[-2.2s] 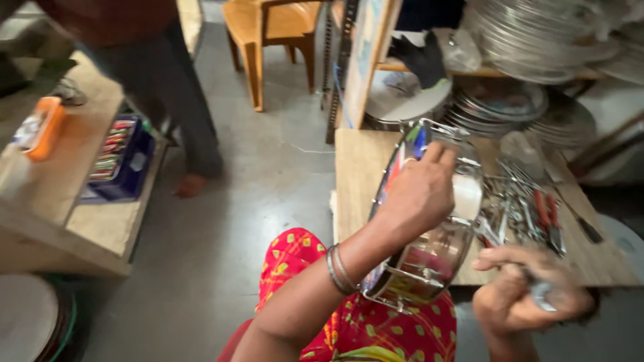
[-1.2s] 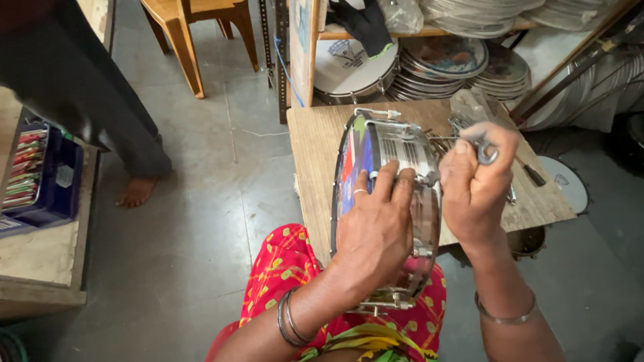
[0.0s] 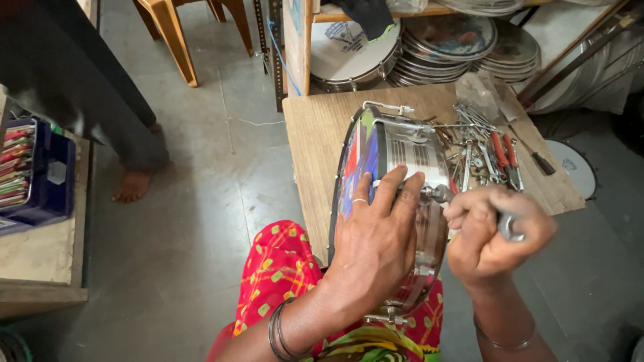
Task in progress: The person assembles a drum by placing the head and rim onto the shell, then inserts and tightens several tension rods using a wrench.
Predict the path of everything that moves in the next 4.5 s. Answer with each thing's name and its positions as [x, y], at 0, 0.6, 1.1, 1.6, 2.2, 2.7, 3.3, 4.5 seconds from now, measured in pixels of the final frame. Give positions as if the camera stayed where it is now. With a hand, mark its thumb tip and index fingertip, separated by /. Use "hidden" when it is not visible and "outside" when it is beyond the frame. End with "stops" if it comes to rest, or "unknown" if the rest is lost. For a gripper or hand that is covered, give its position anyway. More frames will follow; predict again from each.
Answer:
chrome snare drum with colorful head: [388, 211] [393, 211] [394, 209] [398, 210] [399, 214] [390, 230] [382, 230] [389, 207]
silver open-ended wrench: [475, 209] [478, 170] [472, 222] [493, 178] [493, 174] [482, 199] hidden hidden
left hand: [410, 223]/[415, 175] [411, 227]/[416, 178] [414, 228]/[414, 176] [420, 232]/[424, 180] [432, 233]/[433, 189] [422, 141]/[407, 125] [380, 157]/[367, 149] [390, 198]/[381, 188]
right hand: [485, 198]/[508, 198] [474, 154]/[484, 146] [469, 223]/[498, 220] [496, 156]/[504, 147] [496, 149]/[505, 140] [478, 183]/[495, 162] [409, 269]/[384, 284] [431, 207]/[418, 206]

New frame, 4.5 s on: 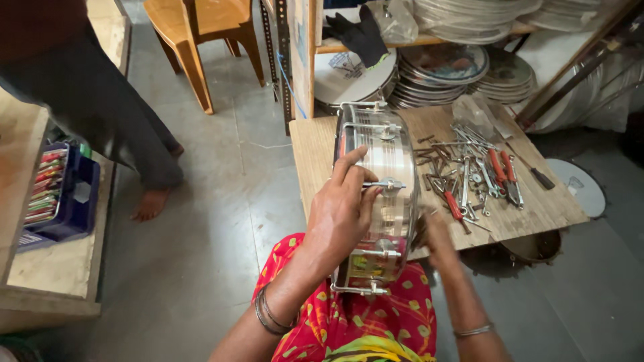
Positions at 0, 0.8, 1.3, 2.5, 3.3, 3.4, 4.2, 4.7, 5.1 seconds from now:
chrome snare drum with colorful head: [374, 196] [379, 195] [380, 197] [384, 215] [378, 215] [377, 215] [377, 216] [378, 216] [382, 220]
silver open-ended wrench: hidden [462, 211] [485, 212] [530, 227] [450, 173] [447, 168] [444, 172] [448, 181] [508, 190]
left hand: [376, 189]/[367, 180] [399, 208]/[390, 192] [395, 199]/[388, 187] [394, 174]/[384, 161] [394, 206]/[386, 197] [393, 205]/[385, 193] [393, 207]/[384, 194] [397, 213]/[387, 201] [402, 209]/[385, 200]
right hand: [425, 211]/[414, 211] [459, 198]/[475, 192] [490, 203]/[510, 195] [557, 218]/[572, 214] [454, 160]/[458, 155] [447, 145]/[449, 143] [440, 152]/[443, 144] [450, 163]/[456, 157] [518, 161]/[520, 152]

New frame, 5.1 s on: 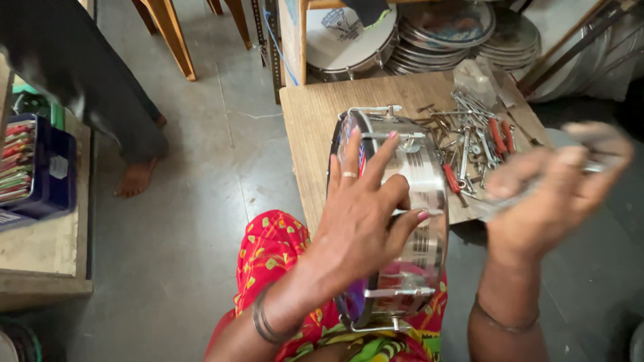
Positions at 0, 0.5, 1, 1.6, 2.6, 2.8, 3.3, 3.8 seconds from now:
chrome snare drum with colorful head: [388, 218] [396, 237] [386, 245] [382, 188] [376, 189] stops
silver open-ended wrench: [538, 186] hidden hidden hidden [520, 182] [495, 173] [451, 195] [456, 186]
left hand: [412, 206]/[392, 196] [408, 160]/[399, 140] [397, 173]/[389, 161] [383, 183]/[375, 177] [389, 124]/[369, 97] [387, 129]/[371, 98] stops
right hand: [554, 153]/[556, 141] [403, 264]/[393, 262] [382, 271]/[373, 267] [369, 207]/[361, 203] [535, 168]/[545, 155] [510, 159]/[536, 153] [450, 191]/[476, 192] [456, 176]/[480, 174]

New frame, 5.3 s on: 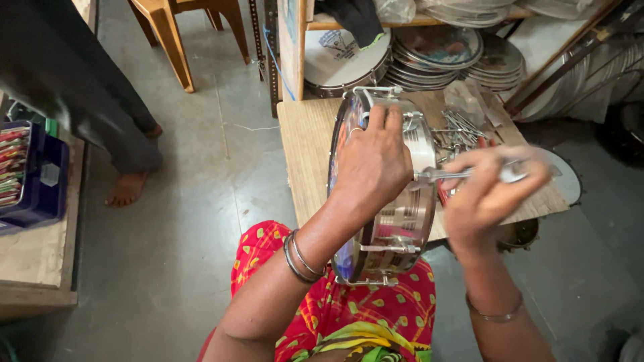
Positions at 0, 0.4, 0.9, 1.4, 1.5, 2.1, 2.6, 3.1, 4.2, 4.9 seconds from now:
chrome snare drum with colorful head: [383, 187] [385, 189] [388, 199] [385, 203] [387, 203] [394, 202] [393, 203] [392, 202] [402, 228] [394, 231]
silver open-ended wrench: [470, 174] [449, 187] [424, 258] [483, 171] [472, 173] [482, 152] [456, 144] [459, 194] [510, 240] hidden
left hand: [399, 142]/[395, 109] [399, 147]/[394, 109] [387, 144]/[387, 133] [383, 169]/[388, 158] [386, 177]/[393, 164] [403, 184]/[405, 172] [404, 194]/[411, 179] [403, 186]/[405, 171] [416, 180]/[405, 143] [399, 161]/[383, 150]
right hand: [488, 152]/[498, 153] [447, 176]/[465, 174] [408, 278]/[438, 284] [500, 154]/[514, 155] [482, 158]/[497, 160] [482, 132]/[491, 121] [452, 119]/[453, 113] [462, 183]/[470, 179] [537, 235]/[554, 218] [403, 266]/[396, 268]

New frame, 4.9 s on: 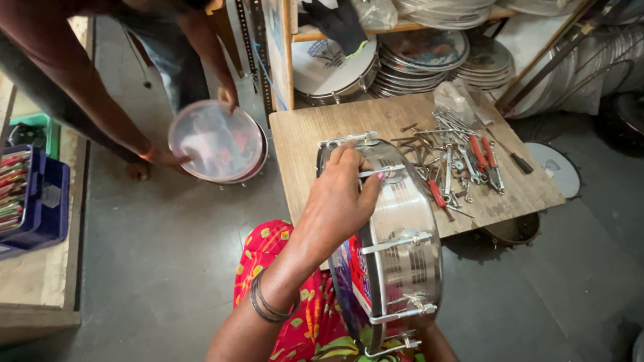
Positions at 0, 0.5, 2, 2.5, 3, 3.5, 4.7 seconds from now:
chrome snare drum with colorful head: [382, 243] [371, 203] [364, 200] [365, 200] [361, 202] stops
silver open-ended wrench: hidden hidden [440, 193] [443, 181] [428, 156] [450, 184] [437, 163]
left hand: [376, 177]/[360, 166] [358, 171]/[345, 162] [374, 147]/[365, 115] [374, 146]/[367, 114] [374, 154]/[370, 125] [378, 152]/[370, 122] [383, 150]/[374, 125]
right hand: [397, 277]/[390, 279] [374, 230]/[363, 234] [451, 182]/[461, 183] [442, 167]/[454, 162] [433, 120]/[431, 114] [473, 165]/[485, 162] [443, 140]/[453, 135]

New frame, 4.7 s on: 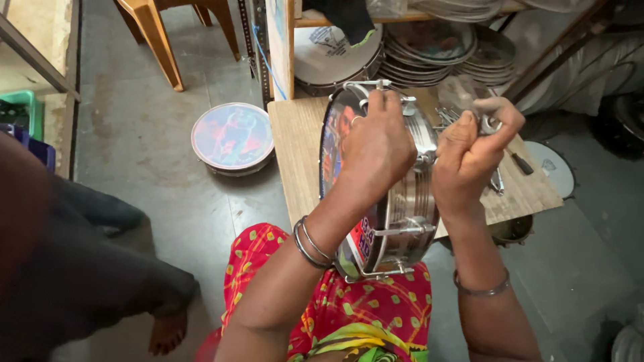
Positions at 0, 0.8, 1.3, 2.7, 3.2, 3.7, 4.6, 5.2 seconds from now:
chrome snare drum with colorful head: [378, 183] [396, 201] [391, 200] [390, 206] [383, 222] [381, 206] [370, 164] [368, 161]
silver open-ended wrench: [460, 141] [515, 165] [459, 144] [493, 204] hidden hidden [504, 167] [433, 169]
left hand: [402, 127]/[393, 100] [421, 192]/[415, 150] [420, 188]/[412, 147] [405, 143]/[394, 121] [395, 144]/[391, 133] [389, 139]/[376, 133] [390, 158]/[373, 142] [387, 153]/[371, 139]
right hand: [467, 116]/[479, 111] [534, 141]/[550, 135] [460, 118]/[474, 114] [515, 184]/[511, 187] [396, 267]/[378, 264] [382, 236]/[367, 236] [521, 160]/[512, 162] [430, 167]/[448, 168]

